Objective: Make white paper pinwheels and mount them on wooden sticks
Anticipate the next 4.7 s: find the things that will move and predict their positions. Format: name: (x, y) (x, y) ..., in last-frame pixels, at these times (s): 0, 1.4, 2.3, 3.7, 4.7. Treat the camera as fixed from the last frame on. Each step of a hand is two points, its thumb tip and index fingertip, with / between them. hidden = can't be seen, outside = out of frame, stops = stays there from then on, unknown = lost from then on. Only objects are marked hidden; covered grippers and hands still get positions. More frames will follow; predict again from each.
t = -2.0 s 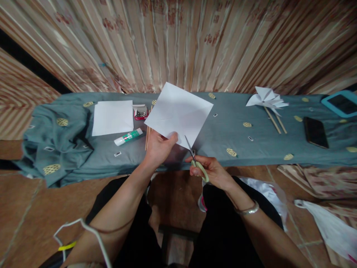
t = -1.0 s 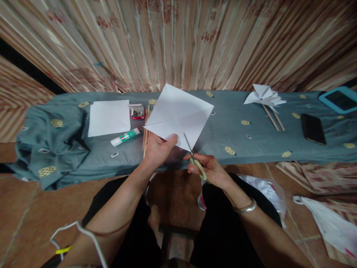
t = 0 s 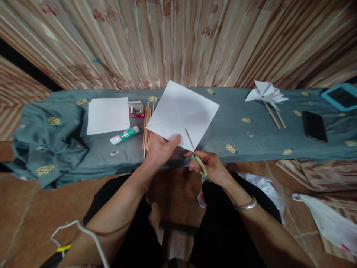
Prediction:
white paper square with diagonal slits: (182, 115) (184, 122) (181, 121) (208, 115) (165, 106)
scissors with pale green handles: (195, 154) (197, 154) (194, 157) (233, 128) (193, 157)
left hand: (180, 135)/(177, 129) (184, 140)/(180, 133) (182, 138)/(179, 133) (179, 125)/(189, 125) (170, 125)/(165, 116)
right hand: (187, 166)/(185, 160) (187, 166)/(190, 163) (187, 169)/(184, 162) (218, 128)/(221, 128) (191, 168)/(183, 162)

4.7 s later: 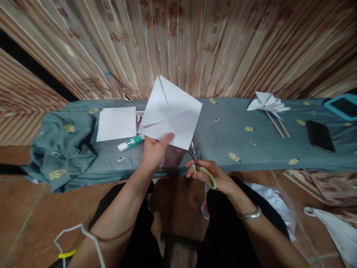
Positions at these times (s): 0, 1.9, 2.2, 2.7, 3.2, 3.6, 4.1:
white paper square with diagonal slits: (171, 115) (180, 120) (180, 120) (179, 119) (179, 119) (178, 116) (182, 114)
left hand: (175, 134)/(171, 125) (181, 140)/(172, 131) (182, 139)/(175, 131) (181, 139)/(175, 130) (182, 138)/(175, 130) (184, 135)/(177, 126) (184, 133)/(178, 126)
right hand: (195, 175)/(187, 169) (192, 174)/(188, 170) (191, 175)/(188, 170) (190, 177)/(189, 170) (189, 178)/(189, 170) (189, 171)/(187, 166) (186, 173)/(187, 166)

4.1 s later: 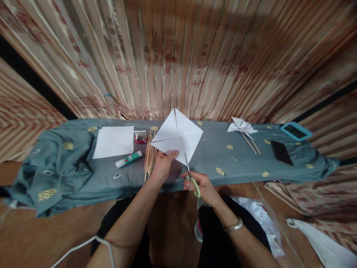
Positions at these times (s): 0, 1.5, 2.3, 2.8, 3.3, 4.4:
white paper square with diagonal slits: (178, 136) (185, 136) (187, 138) (188, 140) (188, 141) (189, 143)
scissors with pale green handles: (189, 173) (192, 174) (193, 172) (193, 171) stops
left hand: (180, 151)/(175, 146) (185, 151)/(180, 145) (187, 154)/(182, 148) (188, 155)/(184, 151) (189, 156)/(185, 152) (190, 159)/(186, 157)
right hand: (182, 186)/(182, 180) (183, 182)/(184, 180) (184, 182)/(186, 178) (184, 180)/(186, 178) (184, 178)/(185, 176) (185, 175)/(186, 177)

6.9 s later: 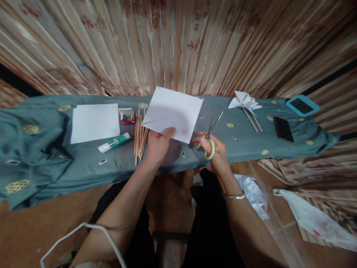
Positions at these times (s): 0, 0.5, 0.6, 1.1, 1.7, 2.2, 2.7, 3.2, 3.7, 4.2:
white paper square with diagonal slits: (173, 114) (174, 111) (176, 111) (178, 114) (177, 115) (176, 114) (176, 114) (179, 116) (180, 120) (182, 121)
scissors with pale green handles: (209, 136) (191, 156) (192, 155) (192, 155) (192, 156) (191, 155) stops
left hand: (176, 129)/(172, 123) (176, 129)/(170, 123) (178, 129)/(173, 124) (177, 132)/(174, 129) (177, 130)/(172, 127) (176, 130)/(171, 125) (175, 131)/(171, 126) (177, 132)/(175, 130) (179, 134)/(178, 134) (181, 136)/(179, 135)
right hand: (197, 137)/(196, 135) (189, 164)/(181, 161) (190, 162)/(182, 159) (189, 163)/(183, 159) (186, 167)/(182, 161) (185, 168)/(183, 161) (185, 167)/(183, 160) stops

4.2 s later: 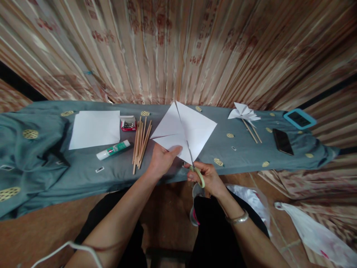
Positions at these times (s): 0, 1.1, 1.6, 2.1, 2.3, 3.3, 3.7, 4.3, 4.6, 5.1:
white paper square with diagonal slits: (184, 132) (186, 135) (187, 136) (186, 136) (184, 135) (189, 145) (188, 156) (180, 149) (177, 148) (177, 149)
scissors with pale green handles: (194, 165) (194, 165) (195, 165) (194, 164) (193, 165) (207, 167) (165, 129) (203, 129) (208, 132) (210, 135)
left hand: (182, 147)/(180, 145) (184, 149)/(182, 145) (185, 150)/(182, 148) (185, 149)/(183, 146) (184, 150)/(181, 145) (192, 155)/(189, 150) (189, 158)/(186, 149) (169, 152)/(155, 134) (167, 157)/(161, 135) (174, 161)/(178, 153)
right hand: (185, 176)/(184, 171) (185, 175)/(185, 171) (185, 173)/(188, 175) (185, 172)/(184, 172) (185, 175)/(182, 173) (194, 188)/(188, 161) (159, 137)/(166, 130) (203, 133)/(211, 130) (207, 138)/(216, 132) (212, 141)/(216, 135)

